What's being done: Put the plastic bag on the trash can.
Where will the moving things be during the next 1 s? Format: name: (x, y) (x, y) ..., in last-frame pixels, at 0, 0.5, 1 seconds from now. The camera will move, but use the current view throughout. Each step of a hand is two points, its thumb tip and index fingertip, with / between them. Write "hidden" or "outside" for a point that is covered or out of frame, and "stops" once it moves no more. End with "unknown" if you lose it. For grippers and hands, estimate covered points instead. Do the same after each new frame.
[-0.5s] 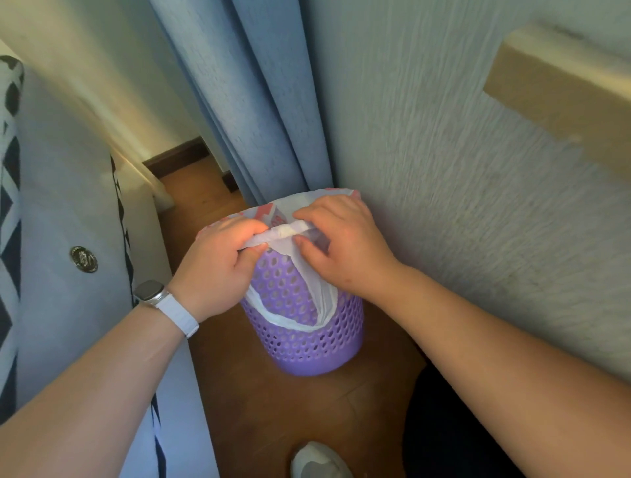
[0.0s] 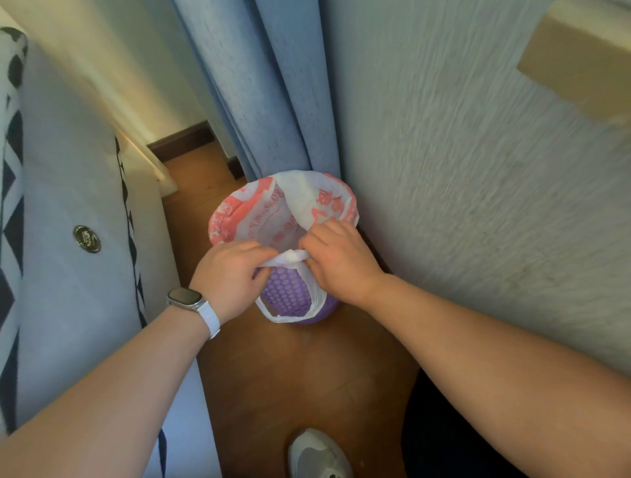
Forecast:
purple perforated trash can: (292, 281) (281, 265) (272, 248)
white plastic bag with red print: (284, 219) (278, 233) (270, 226)
left hand: (267, 264)/(274, 260) (267, 302)/(272, 299) (247, 290)/(245, 259)
right hand: (314, 257)/(312, 253) (301, 295)/(299, 288) (280, 303)/(287, 289)

